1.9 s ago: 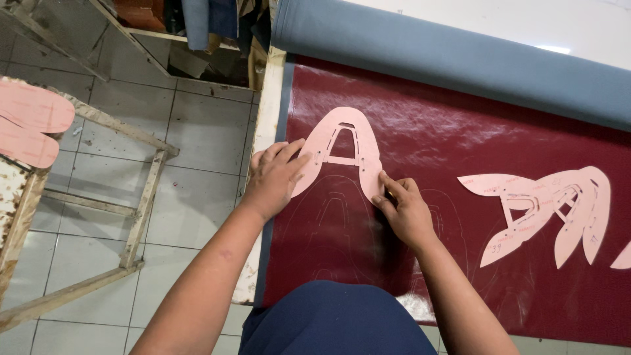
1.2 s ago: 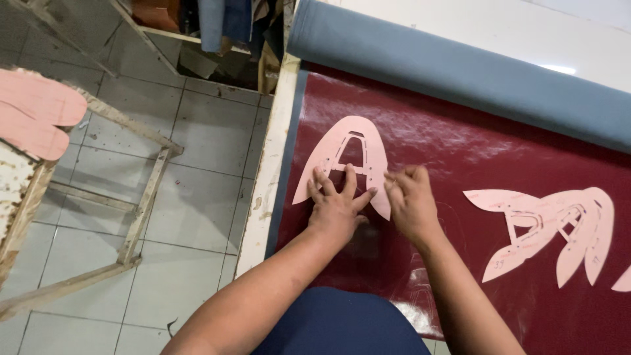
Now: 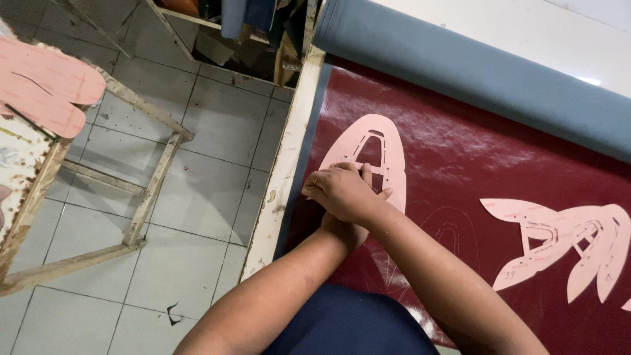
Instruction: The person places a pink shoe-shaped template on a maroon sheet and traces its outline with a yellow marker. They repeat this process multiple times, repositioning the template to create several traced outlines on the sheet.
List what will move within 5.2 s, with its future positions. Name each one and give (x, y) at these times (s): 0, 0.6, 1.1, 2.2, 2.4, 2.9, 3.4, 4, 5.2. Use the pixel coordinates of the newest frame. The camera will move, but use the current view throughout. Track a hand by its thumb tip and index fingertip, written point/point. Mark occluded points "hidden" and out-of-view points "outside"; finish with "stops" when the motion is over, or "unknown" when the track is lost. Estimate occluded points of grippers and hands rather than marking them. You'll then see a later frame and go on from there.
thin yellow marker: (312, 185) (384, 107) (412, 172) (395, 202) (411, 200) (420, 197) (405, 201) stops
left hand: (377, 208)/(391, 188) (380, 219)/(390, 189) (378, 220)/(391, 188) (376, 220)/(388, 188) (376, 221)/(389, 188) (373, 224)/(374, 185) (330, 170)/(334, 143) (331, 172)/(338, 151) (330, 171)/(338, 151)
right hand: (306, 191)/(307, 189) (375, 105)/(378, 104) (412, 169)/(415, 168) (395, 207)/(395, 201) (404, 199)/(406, 196) (411, 199)/(413, 194) (386, 213)/(402, 185) (388, 212)/(403, 185) (408, 200)/(405, 194)

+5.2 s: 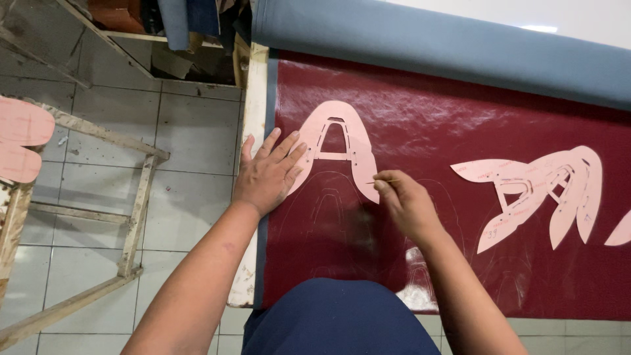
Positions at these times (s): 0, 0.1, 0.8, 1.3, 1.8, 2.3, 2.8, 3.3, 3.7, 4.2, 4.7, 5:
pink shoe-shaped template: (334, 156) (333, 156) (335, 156) (335, 156) (335, 156) (337, 156) (323, 148) (323, 152) (322, 151) (336, 156) (337, 157) (328, 156)
thin yellow marker: (381, 181) (373, 184) (360, 155) (358, 154) (366, 146) (353, 119) (332, 149) (332, 153) (330, 157) (315, 179) (310, 189) (333, 141)
right hand: (380, 183)/(378, 177) (373, 184)/(371, 178) (359, 158)/(360, 153) (355, 157)/(358, 152) (357, 148)/(361, 145) (348, 121)/(351, 118) (330, 148)/(332, 143) (331, 155)/(333, 150) (327, 162)/(328, 155) (314, 186)/(312, 180) (310, 187)/(309, 182) (332, 145)/(335, 140)

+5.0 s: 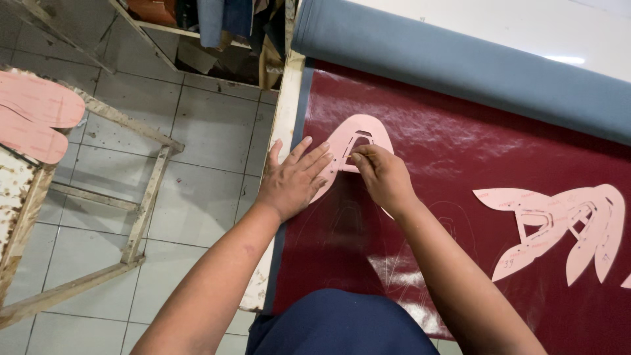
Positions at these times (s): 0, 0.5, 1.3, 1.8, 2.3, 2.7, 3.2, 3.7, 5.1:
pink shoe-shaped template: (348, 168) (355, 170) (357, 170) (357, 170) (357, 170) (357, 169) (356, 169) (356, 169) (343, 148)
thin yellow marker: (356, 154) (364, 133) (369, 129) (385, 131) (389, 138) (390, 149) (392, 162) (398, 169) (355, 157)
right hand: (355, 158)/(357, 153) (359, 137)/(360, 134) (366, 128)/(367, 126) (379, 133)/(381, 131) (381, 138)/(384, 136) (386, 149)/(388, 145) (384, 164)/(386, 160) (389, 169)/(390, 165) (348, 161)/(348, 156)

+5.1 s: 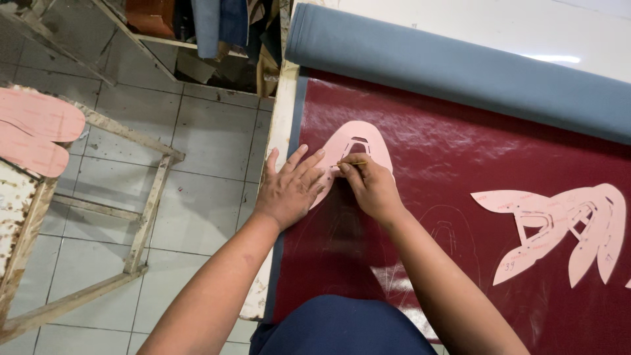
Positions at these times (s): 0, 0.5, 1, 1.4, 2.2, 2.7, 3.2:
pink shoe-shaped template: (340, 155) (339, 155) (341, 160) (342, 159) (393, 174) (447, 211) (433, 174)
thin yellow marker: (352, 164) (344, 167) (342, 175) (343, 173) (431, 219) (484, 254) hidden
left hand: (322, 186)/(322, 170) (323, 185)/(322, 172) (323, 186)/(322, 170) (323, 185)/(323, 168) (324, 179)/(320, 155) (346, 254)/(342, 226) (355, 278)/(349, 246)
right hand: (345, 167)/(345, 163) (342, 169)/(344, 163) (339, 179)/(340, 174) (344, 174)/(344, 169) (419, 214)/(417, 212) (471, 249)/(467, 243) (583, 254)/(604, 253)

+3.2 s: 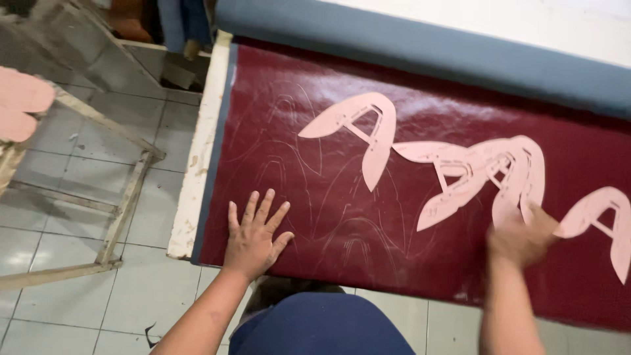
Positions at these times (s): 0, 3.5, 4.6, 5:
pink shoe-shaped template: (359, 132) hidden (341, 183) (325, 169)
thin yellow marker: hidden hidden (389, 167) (382, 155)
left hand: (291, 234)/(285, 204) (268, 204)/(267, 206) (289, 208)/(285, 185) (290, 185)/(289, 169)
right hand: (509, 207)/(530, 206) (391, 78)/(412, 51) (368, 174)/(399, 159) (387, 143)/(373, 155)

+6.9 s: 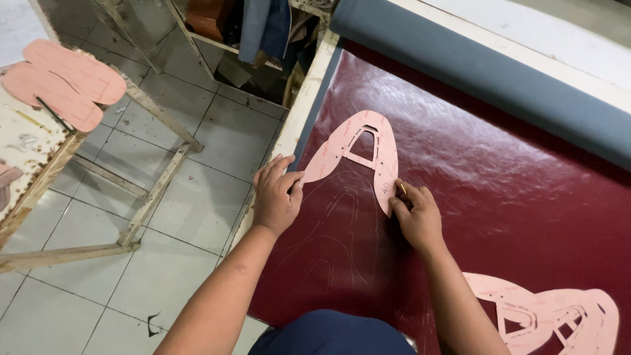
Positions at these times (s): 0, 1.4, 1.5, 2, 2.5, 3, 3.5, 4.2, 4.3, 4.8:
left hand: (300, 183)/(302, 176) (297, 186)/(303, 177) (296, 186)/(303, 178) (297, 186)/(303, 178) (298, 185)/(304, 178) (294, 185)/(299, 174) (300, 184)/(303, 178) (300, 184)/(303, 178) (300, 185)/(303, 179) (337, 189)/(341, 171)

